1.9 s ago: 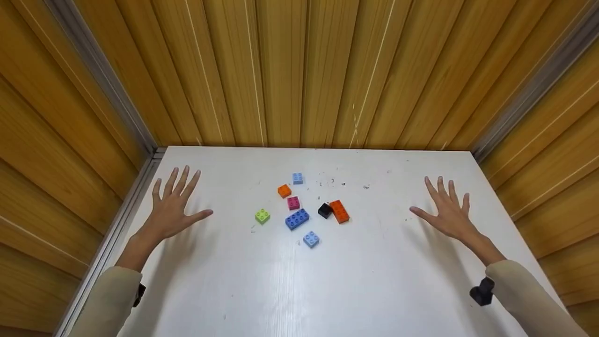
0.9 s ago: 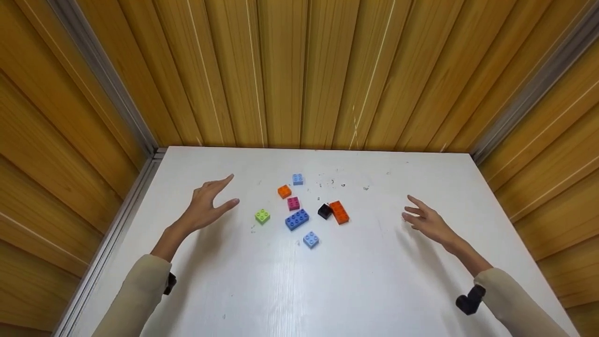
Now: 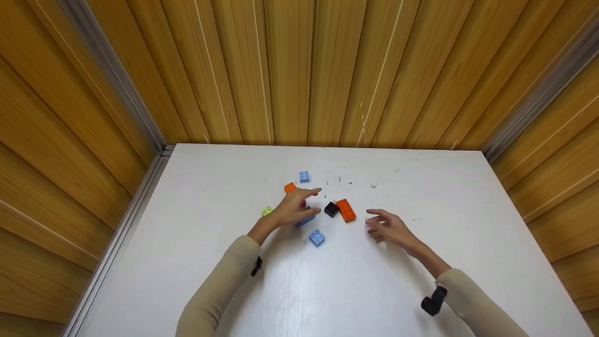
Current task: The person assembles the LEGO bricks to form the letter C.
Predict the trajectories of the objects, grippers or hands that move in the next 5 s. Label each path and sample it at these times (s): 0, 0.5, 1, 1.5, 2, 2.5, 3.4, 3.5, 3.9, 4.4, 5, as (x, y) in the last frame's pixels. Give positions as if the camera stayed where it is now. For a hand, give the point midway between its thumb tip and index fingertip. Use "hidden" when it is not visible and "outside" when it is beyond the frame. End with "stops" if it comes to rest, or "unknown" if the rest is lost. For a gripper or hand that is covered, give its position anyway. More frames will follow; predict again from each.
long red-orange LEGO brick: (345, 211) (345, 211) (347, 212) (351, 212) (347, 219) (325, 235) (316, 254) stops
left hand: (326, 203) (349, 206) (352, 210) (352, 212) (345, 221) (325, 238) (317, 257) stops
right hand: (373, 220) (358, 221) (356, 221) (359, 219) (357, 225) (337, 240) (329, 259) (329, 260) (329, 261) (334, 253) (329, 237)

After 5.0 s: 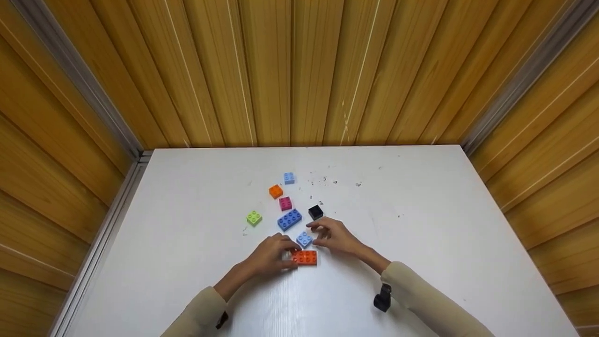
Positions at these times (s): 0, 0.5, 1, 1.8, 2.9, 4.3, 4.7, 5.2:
light blue square LEGO brick: (304, 240) (307, 239) (323, 239) (317, 246) stops
lime green square LEGO brick: (254, 218) (254, 218) (254, 218) (254, 218) (254, 218) (257, 218) (274, 226) (288, 239)
left hand: (305, 260) (305, 261) (304, 260) (304, 254) (303, 252) (261, 222) (278, 229) (293, 244)
right hand: (316, 238) (311, 243) (328, 243) (321, 251) stops

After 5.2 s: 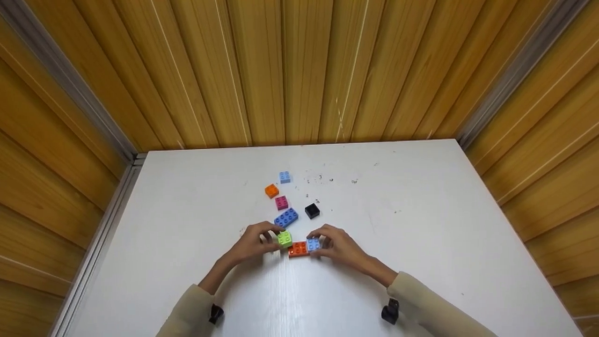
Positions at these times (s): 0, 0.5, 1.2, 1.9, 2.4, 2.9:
left hand: (289, 243) (291, 249) (292, 251) (293, 251) (293, 250) (281, 201)

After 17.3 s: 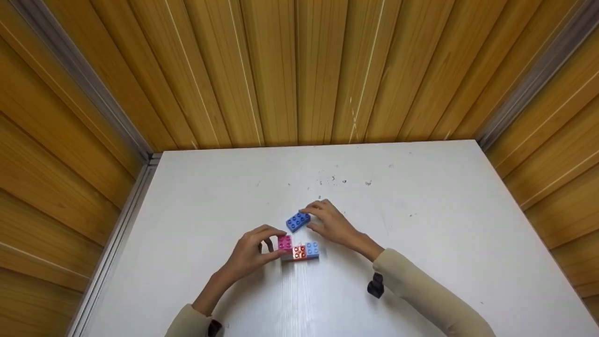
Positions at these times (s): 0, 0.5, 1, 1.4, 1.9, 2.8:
magenta square LEGO brick: (285, 243) (285, 243) (284, 243) (281, 235) (276, 234) (276, 234)
left hand: (291, 247) (290, 246) (291, 246) (286, 238) stops
right hand: (309, 222) (305, 224) (307, 224) (309, 225) (299, 234) (297, 236)

